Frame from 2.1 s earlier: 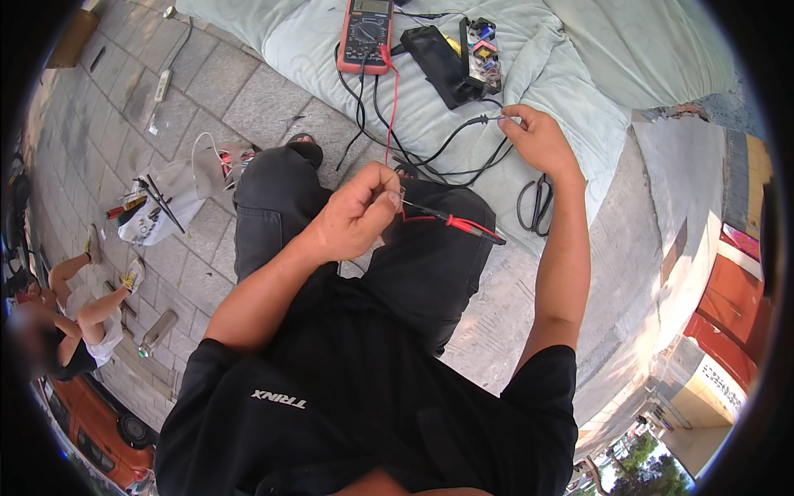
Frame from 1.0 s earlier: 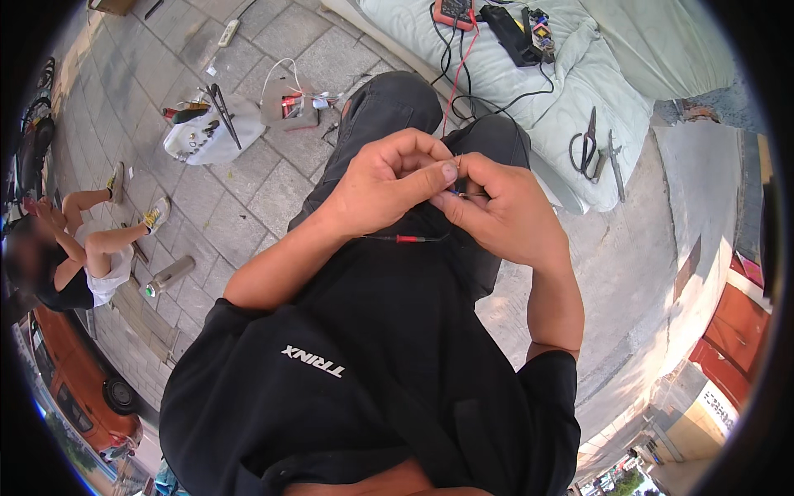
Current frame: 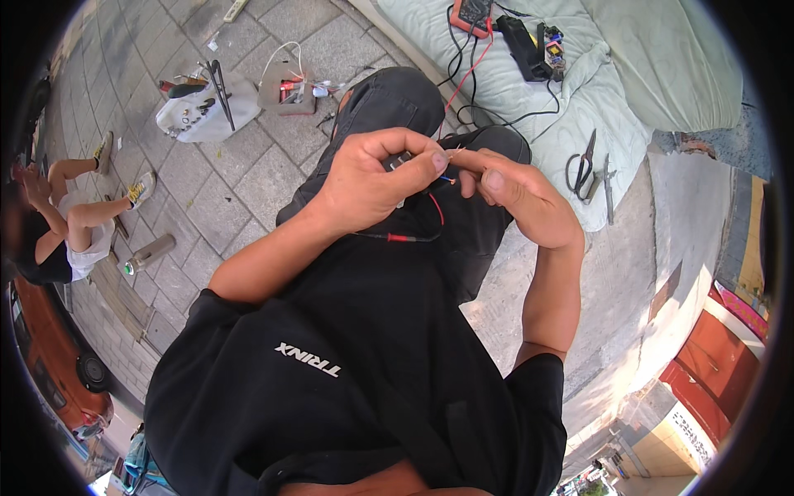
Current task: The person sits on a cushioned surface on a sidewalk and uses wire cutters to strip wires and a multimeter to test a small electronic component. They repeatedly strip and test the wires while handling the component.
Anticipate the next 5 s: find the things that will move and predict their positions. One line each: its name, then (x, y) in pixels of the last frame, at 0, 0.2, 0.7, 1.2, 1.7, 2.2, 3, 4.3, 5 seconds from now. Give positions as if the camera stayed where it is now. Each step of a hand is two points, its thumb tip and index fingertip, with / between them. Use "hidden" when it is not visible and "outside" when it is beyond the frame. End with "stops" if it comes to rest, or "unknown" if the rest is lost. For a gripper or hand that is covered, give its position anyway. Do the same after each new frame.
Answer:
black power cord with plug and stripped end: (412, 165) (416, 164) (417, 166) (418, 166) (434, 160) (432, 154) (480, 128) (439, 98) (421, 80)
left hand: (434, 160)/(440, 165) (437, 161)/(443, 165) (440, 167)/(443, 168) (446, 179)/(445, 177) (464, 164)/(457, 164) (455, 160)/(452, 157) (506, 122)/(500, 127) (426, 114)/(456, 86) (411, 82)/(436, 63)
right hand: (483, 174)/(455, 159) (482, 169)/(454, 150) (477, 165)/(460, 153) (490, 193)/(478, 181) (485, 158)/(482, 139) (492, 175)/(486, 159) (519, 124)/(510, 114) (597, 118)/(602, 112) (394, 228)/(386, 214)

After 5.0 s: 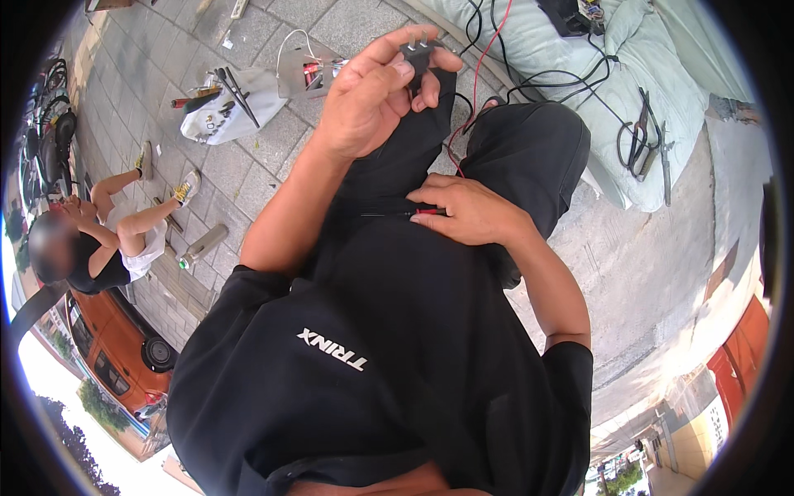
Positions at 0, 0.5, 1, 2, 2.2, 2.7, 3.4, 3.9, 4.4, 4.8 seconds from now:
black power cord with plug and stripped end: (418, 58) (429, 62) (458, 92) (464, 80) (489, 72) (496, 66) (515, 60) (510, 50) (511, 67) (490, 64)
red multimeter test probe: (422, 212) (495, 154) (482, 109) (488, 94) (512, 86) (518, 75) (545, 61) (532, 55) (523, 100) (539, 96)
left hand: (404, 64)/(435, 33) (416, 72)/(440, 38) (451, 106)/(460, 75) (459, 100)/(468, 69) (464, 99)/(475, 75) (461, 81)/(466, 68) (460, 76)/(475, 67) (469, 76)/(467, 71) (466, 79)/(468, 73) (470, 73)/(471, 65)
right hand: (422, 217)/(415, 201) (499, 163)/(487, 151) (490, 107)/(477, 88) (486, 79)/(485, 76) (511, 68)/(509, 64) (523, 60)/(520, 60) (552, 54)/(551, 52) (543, 54)/(546, 49) (548, 68)/(547, 66) (501, 73)/(510, 65)

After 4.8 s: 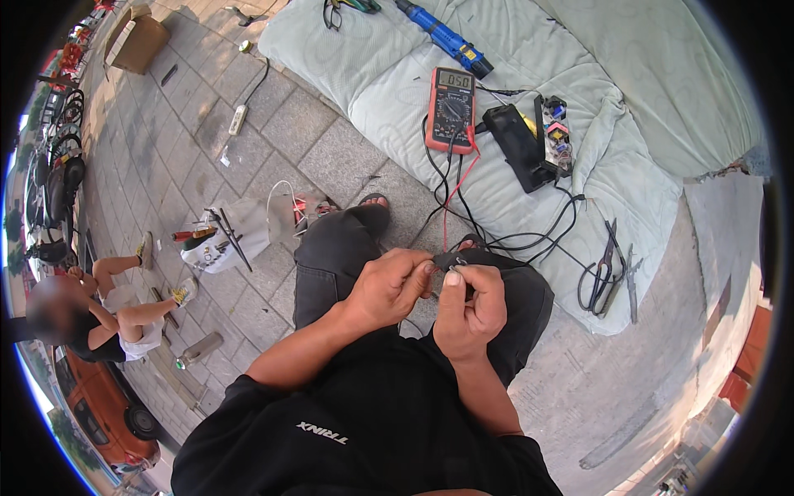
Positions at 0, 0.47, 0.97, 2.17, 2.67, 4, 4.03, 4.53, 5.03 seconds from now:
black power cord with plug and stripped end: (445, 262) (420, 234) (423, 275) (427, 304) (434, 282) (414, 348) (408, 362) (371, 394) (380, 381)
red multimeter test probe: (480, 301) (494, 294) (500, 115) (477, 84) stops
left hand: (428, 268)/(430, 257) (415, 256)/(429, 246) (423, 290)/(427, 263) (429, 314)/(437, 297) (442, 301)/(447, 288) (430, 351)/(436, 345) (425, 361)/(430, 355) (390, 402)/(394, 397) (400, 391)/(404, 381)
right hand: (453, 276)/(460, 270) (516, 277)/(512, 254) (513, 104)/(507, 92) (598, 198)/(597, 186) (596, 190)/(594, 184) (458, 367)/(457, 362) (455, 376)/(454, 371) (427, 418)/(428, 415) (426, 396)/(424, 393)

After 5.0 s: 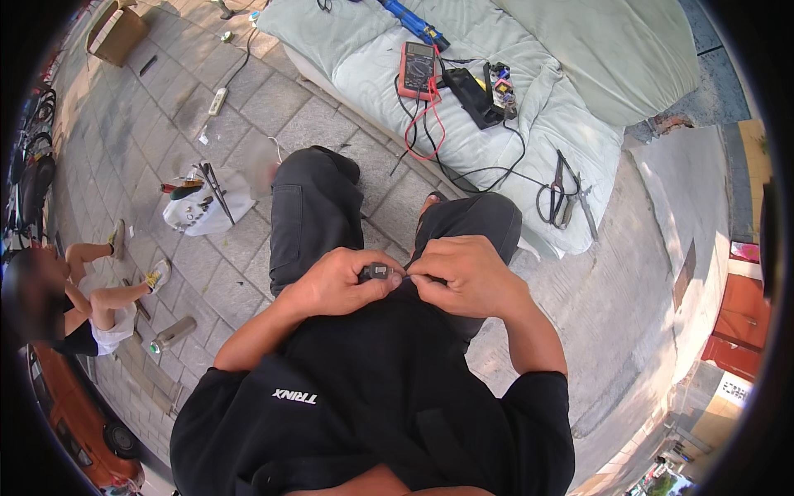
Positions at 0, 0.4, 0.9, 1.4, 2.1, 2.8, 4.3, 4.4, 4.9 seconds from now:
black power cord with plug and stripped end: (376, 273) (342, 221) (338, 163) (351, 160) (383, 84) (392, 78) (335, 40) (341, 33) (361, 35)
open charger case with circuit board: (501, 91) (501, 91) (499, 85) (508, 100) (510, 103) (509, 101) (544, 126) (540, 128) (537, 133)
red digital multimeter: (417, 71) (417, 71) (417, 71) (417, 71) (420, 70) (421, 64) (371, 30) stops
left hand: (395, 284)/(397, 277) (367, 225)/(372, 229) (344, 169)/(356, 177) (366, 162)/(373, 169) (406, 89)/(394, 98) (412, 76)/(410, 88) (345, 38)/(337, 37) (348, 32)/(342, 28) (356, 37)/(366, 26)
right hand: (423, 277)/(421, 274) (451, 177)/(451, 168) (485, 98)/(511, 107) (503, 119)/(529, 107) (502, 118)/(527, 110) (505, 120)/(529, 110) (530, 144)/(563, 137) (528, 146)/(559, 140) (526, 154)/(554, 144)

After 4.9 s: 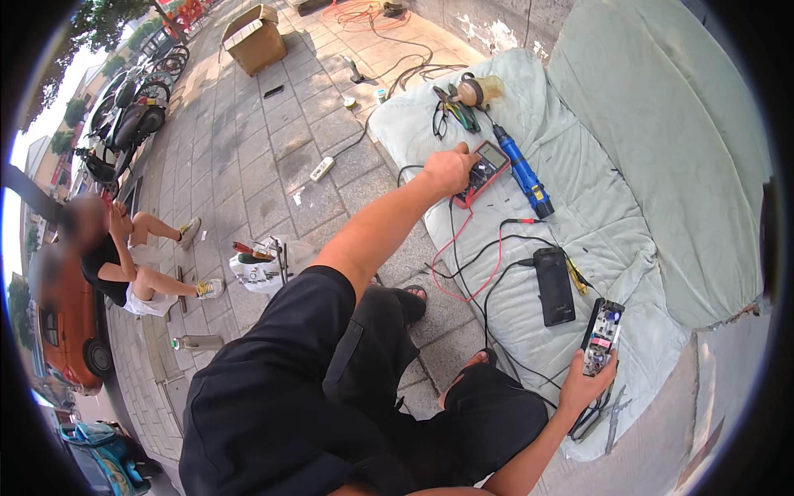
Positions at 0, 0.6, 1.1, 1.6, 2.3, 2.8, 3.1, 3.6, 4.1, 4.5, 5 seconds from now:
black power cord with plug and stripped end: (469, 171) (467, 158) (467, 163) (462, 160) (460, 166) (487, 231) (504, 298) (486, 311) (513, 276) (502, 293) (495, 299)
open charger case with circuit board: (603, 336) (602, 331) (599, 329) (597, 331) (596, 328) (591, 333) (567, 356) (560, 354) (567, 349) stops
red digital multimeter: (480, 172) (478, 173) (476, 174) (477, 174) (476, 176) (480, 205) stops
left hand: (463, 172)/(476, 160) (462, 178)/(472, 166) (460, 174)/(476, 164) (457, 168)/(468, 152) (456, 167)/(471, 157) (505, 242)/(517, 222) (517, 320)/(528, 300) (501, 323)/(502, 316) (531, 259)/(542, 266) (510, 297)/(528, 276) (497, 278)/(508, 272)
right hand: (583, 355)/(615, 349) (583, 354)/(616, 344) (580, 351)/(613, 340) (576, 353)/(610, 343) (575, 351)/(611, 339) (570, 362)/(615, 334) (556, 385)/(597, 347) (566, 379)/(582, 340) (562, 343)/(578, 321) (506, 331)/(502, 321) (501, 332)/(492, 322)

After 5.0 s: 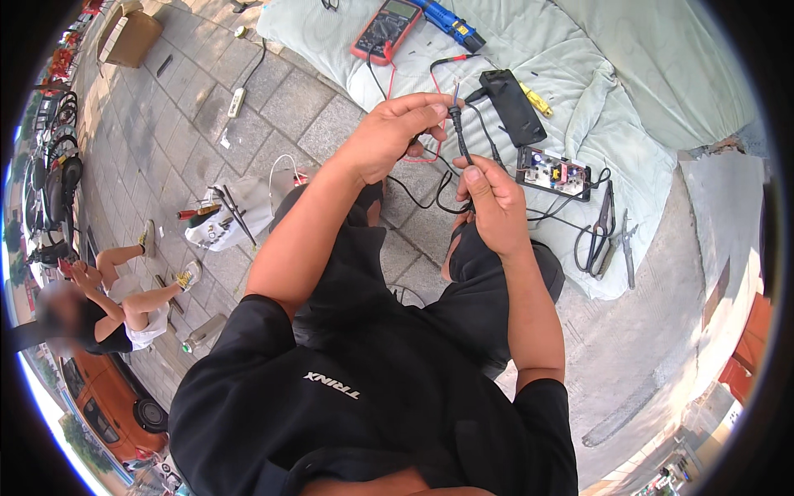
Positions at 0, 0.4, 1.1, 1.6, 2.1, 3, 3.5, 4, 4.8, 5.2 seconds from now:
black power cord with plug and stripped end: (449, 136) (441, 173) (443, 202) (453, 206) (468, 208) (468, 212) (461, 221) (462, 227) (446, 244) (423, 300)
left hand: (442, 112)/(453, 105) (446, 167)/(449, 165) (426, 193)/(427, 199) (447, 206)/(446, 208) (456, 208)/(464, 209) (455, 216)/(456, 217) (454, 220)/(456, 222) (456, 231)/(455, 226) (441, 253)/(436, 249) (413, 306)/(414, 303)
right hand: (470, 171)/(456, 164) (457, 181)/(452, 168) (465, 204)/(467, 208) (461, 223)/(463, 217) (486, 210)/(485, 208) (492, 199)/(488, 201) (477, 225)/(469, 210) (475, 230)/(475, 225) (450, 253)/(457, 253) (429, 305)/(433, 307)

